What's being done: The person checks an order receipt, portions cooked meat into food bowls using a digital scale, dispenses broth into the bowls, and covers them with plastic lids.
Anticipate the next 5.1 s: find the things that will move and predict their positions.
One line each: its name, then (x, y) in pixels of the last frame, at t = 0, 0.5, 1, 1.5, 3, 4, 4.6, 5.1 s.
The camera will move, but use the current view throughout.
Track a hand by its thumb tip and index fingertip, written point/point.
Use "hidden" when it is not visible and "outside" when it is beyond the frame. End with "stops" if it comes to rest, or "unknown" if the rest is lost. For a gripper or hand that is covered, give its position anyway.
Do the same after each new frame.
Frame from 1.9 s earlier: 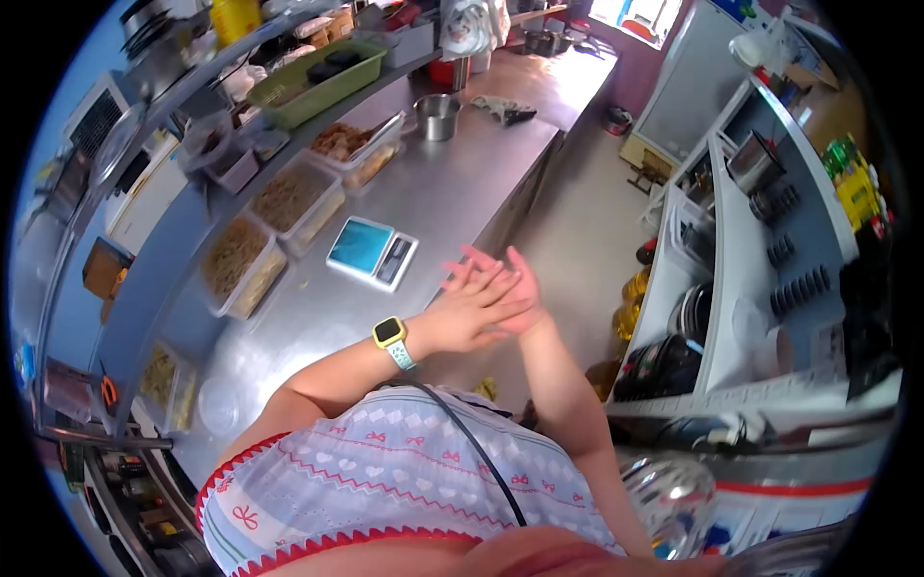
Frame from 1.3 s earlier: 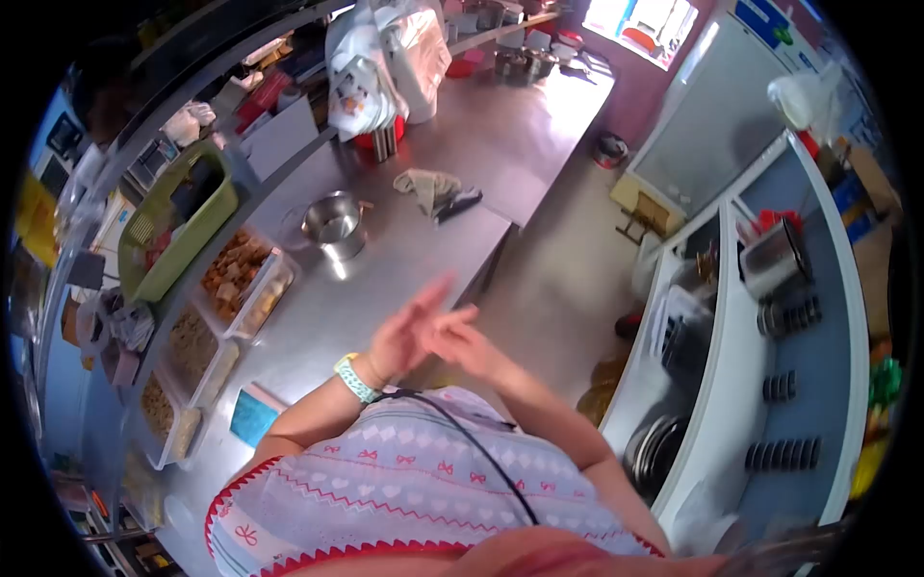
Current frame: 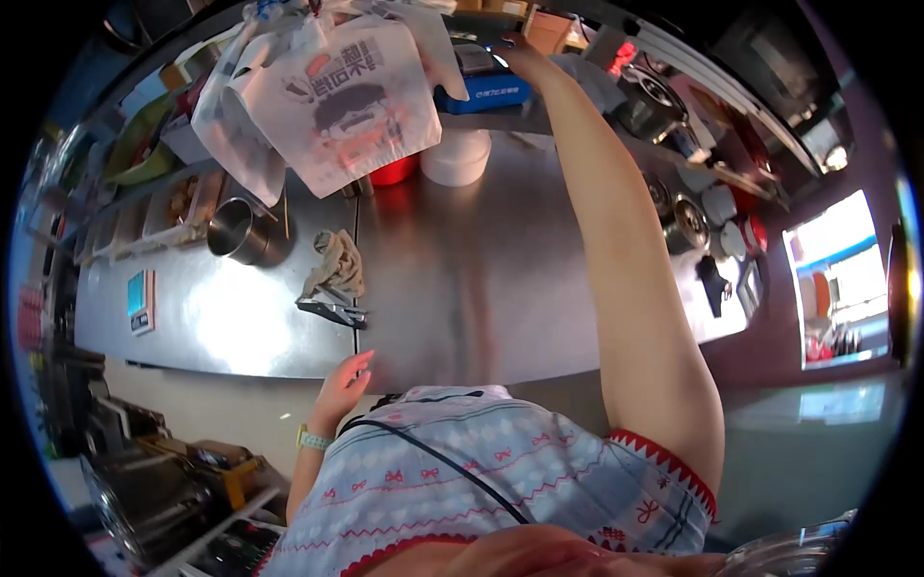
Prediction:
white printed order receipt: (488, 55) (520, 42) (648, 229) (664, 263) (647, 310) hidden hidden hidden
white printed order receipt: hidden hidden hidden hidden (666, 212) (634, 272) (626, 278) (618, 263)
left hand: (369, 377)/(373, 356) (442, 384)/(438, 370) (626, 269)/(618, 239) (624, 306)/(619, 295) (582, 350)/(580, 342) (610, 348)/(602, 321) (609, 351)/(602, 322) (615, 312)/(607, 286)
right hand: (487, 47)/(501, 36) (552, 55)/(544, 34) (651, 213)/(635, 186) (685, 222)/(659, 200) (713, 204)/(690, 174) (674, 173)/(668, 143) (660, 177)/(659, 146) (632, 220)/(619, 190)

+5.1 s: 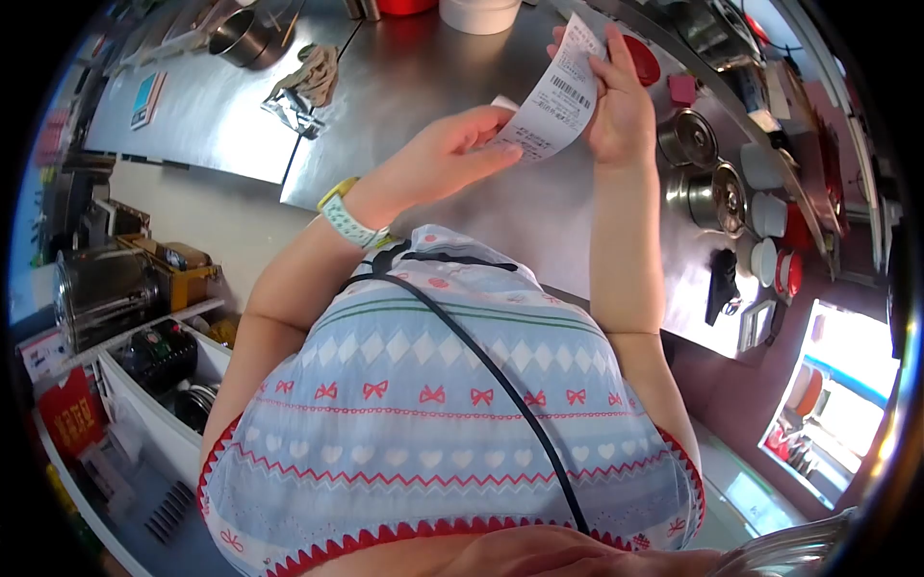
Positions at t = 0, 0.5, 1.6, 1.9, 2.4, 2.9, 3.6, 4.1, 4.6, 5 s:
white printed order receipt: hidden (492, 125) (484, 160) (484, 169) (467, 153) (511, 186) (388, 192) (216, 293) (122, 282) (113, 164)
white printed order receipt: (557, 98) hidden hidden hidden hidden hidden hidden hidden hidden (82, 207)
left hand: (514, 149)/(526, 119) (483, 119)/(484, 94) (488, 118)/(491, 112) (497, 120)/(495, 111) (467, 119)/(466, 110) (504, 164)/(511, 150) (358, 191)/(369, 184) (192, 289)/(194, 286) (110, 269)/(113, 270) (78, 194)/(81, 194)
right hand: (600, 54)/(605, 29) (512, 121)/(513, 94) (512, 124)/(516, 119) (513, 126)/(517, 115) (538, 142)/(543, 133) (531, 172)/(533, 156) (395, 208)/(389, 197) (196, 285)/(199, 274) (110, 271)/(111, 263) (102, 163)/(107, 158)

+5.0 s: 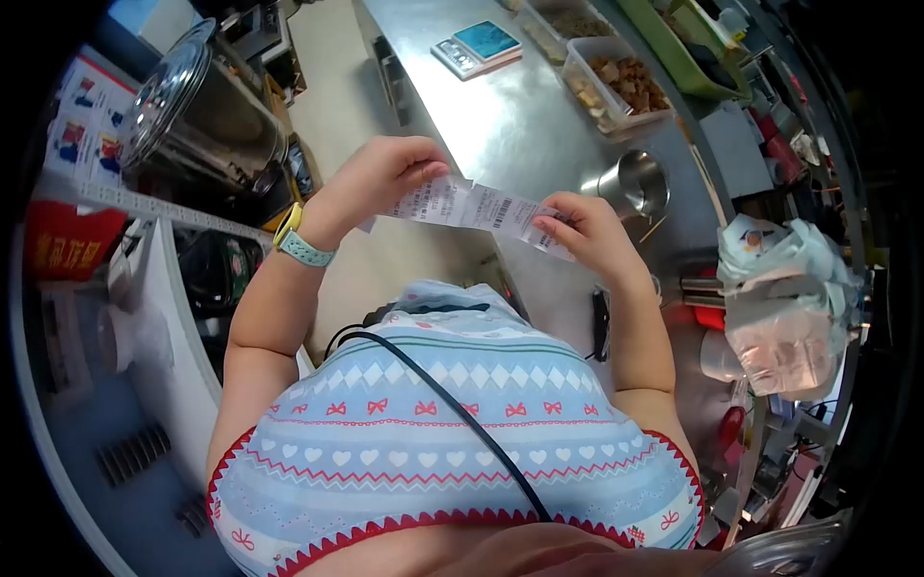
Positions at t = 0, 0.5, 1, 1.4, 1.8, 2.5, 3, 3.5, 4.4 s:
white printed order receipt: (520, 219) (568, 113) (611, 73) (629, 64) (762, 52) stops
white printed order receipt: (429, 201) (548, 77) (521, 39) (562, 59) (561, 47) (569, 49) (613, 63) (613, 36) (614, 31)
left hand: (445, 173)/(442, 172) (549, 99)/(570, 85) (568, 50)/(569, 47) (584, 60)/(597, 64) (577, 44)/(593, 45) (570, 53)/(580, 46) (566, 77)/(581, 81) (552, 11)/(561, 13) (582, 11)/(591, 8)
right hand: (537, 224)/(541, 221) (590, 116)/(594, 113) (639, 93)/(641, 95) (640, 59)/(645, 60) (761, 48)/(755, 49) (645, 73)/(634, 79) (656, 66)/(656, 66) (675, 65)/(672, 60) (656, 80)/(641, 57)

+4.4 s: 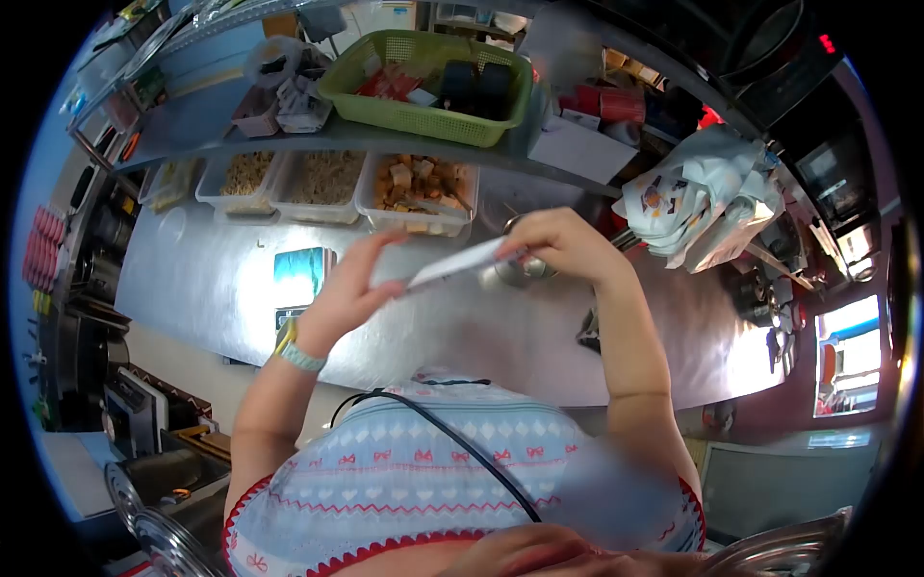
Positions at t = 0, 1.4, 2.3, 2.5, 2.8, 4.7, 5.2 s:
white printed order receipt: (459, 264) (510, 75) stops
stainless steel fridge door: hidden hidden (350, 386) (350, 403) (314, 464) (362, 465) (343, 474)
white bowl of vegetables and tofu: hidden hidden hidden hidden hidden (455, 351) (419, 418)
left hand: (401, 264)/(400, 244) (432, 143)/(412, 120) (264, 360)/(257, 359) (265, 375)/(256, 373) (290, 477)/(274, 471) (345, 506)/(345, 503) (342, 506)/(340, 502)
right hand: (531, 256)/(501, 252) (569, 312)/(560, 306) (481, 451)/(480, 456) (448, 466)/(448, 472) (379, 434)/(377, 430) (422, 380)/(441, 369) (375, 435)/(378, 432)

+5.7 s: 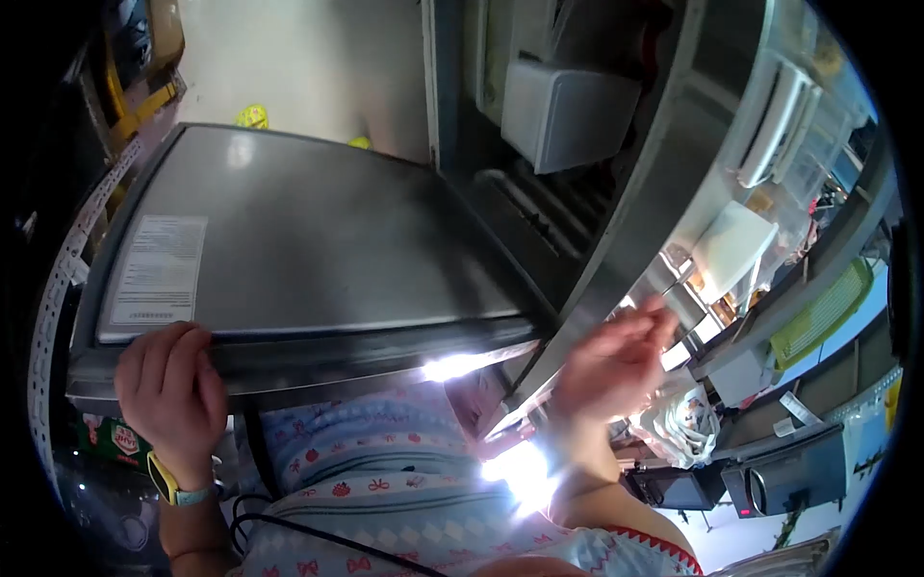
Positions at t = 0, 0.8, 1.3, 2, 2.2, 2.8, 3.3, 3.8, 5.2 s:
stainless steel fridge door: (310, 245) (336, 231) (321, 251) (377, 386) (387, 377) (433, 317) (450, 263) (438, 314) hidden
white bowl of vegetables and mushrooms: hidden hidden (499, 163) (539, 270) (640, 382) (695, 348) (688, 332) (713, 378) (685, 370)
clear round plastic lid: hidden hidden hidden (543, 266) (645, 379) (698, 348) (693, 336) (715, 377) (691, 417)
left hand: (194, 355)/(196, 332) (204, 344)/(200, 318) (184, 363)/(178, 334) (245, 418)/(242, 402) (246, 411)/(237, 383) (338, 309)/(306, 277) (427, 275)/(460, 225) (471, 308)/(460, 273) (684, 364)/(679, 345)
right hand: (654, 327)/(649, 308) (561, 145)/(557, 138) (506, 170)/(501, 163) (555, 340)/(536, 316) (621, 428)/(612, 419) (646, 366)/(639, 349) (664, 354)/(663, 340) (690, 373)/(704, 360) (675, 421)/(670, 420)

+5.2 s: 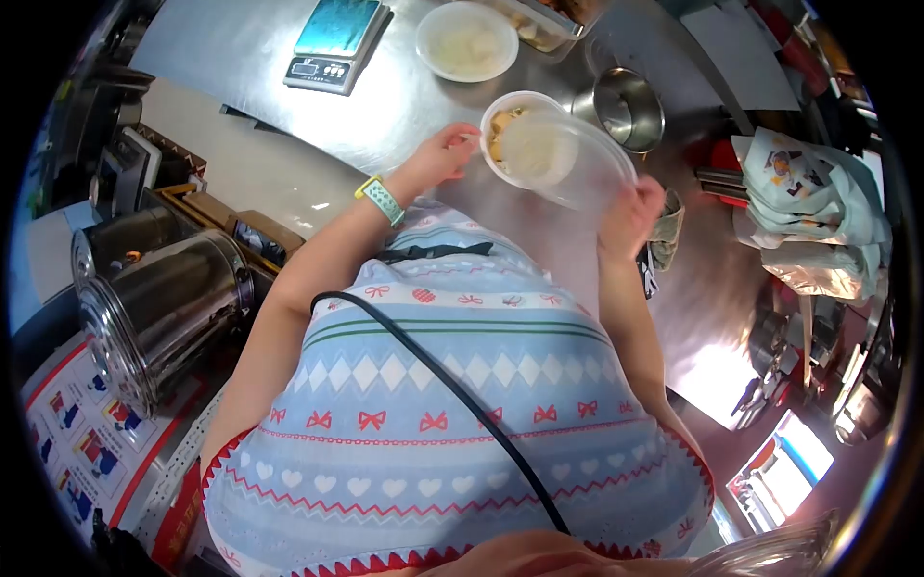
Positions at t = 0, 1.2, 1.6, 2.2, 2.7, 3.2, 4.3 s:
clear round plastic lid: (466, 39) (381, 3) (388, 86) (396, 97) stops
clear round plastic lid: (569, 160) (590, 219) stops
fried tofu piece: hidden hidden hidden hidden outside (456, 9) (473, 4)
left hand: (472, 147)/(474, 142) (355, 21)/(349, 19) (370, 109)/(365, 110) (326, 108)/(320, 88) (82, 309)/(41, 239) (252, 151)/(269, 119) (398, 117)/(413, 96)
right hand: (626, 187)/(623, 193) (513, 63)/(511, 52) outside outside outside (459, 27)/(470, 22) unknown

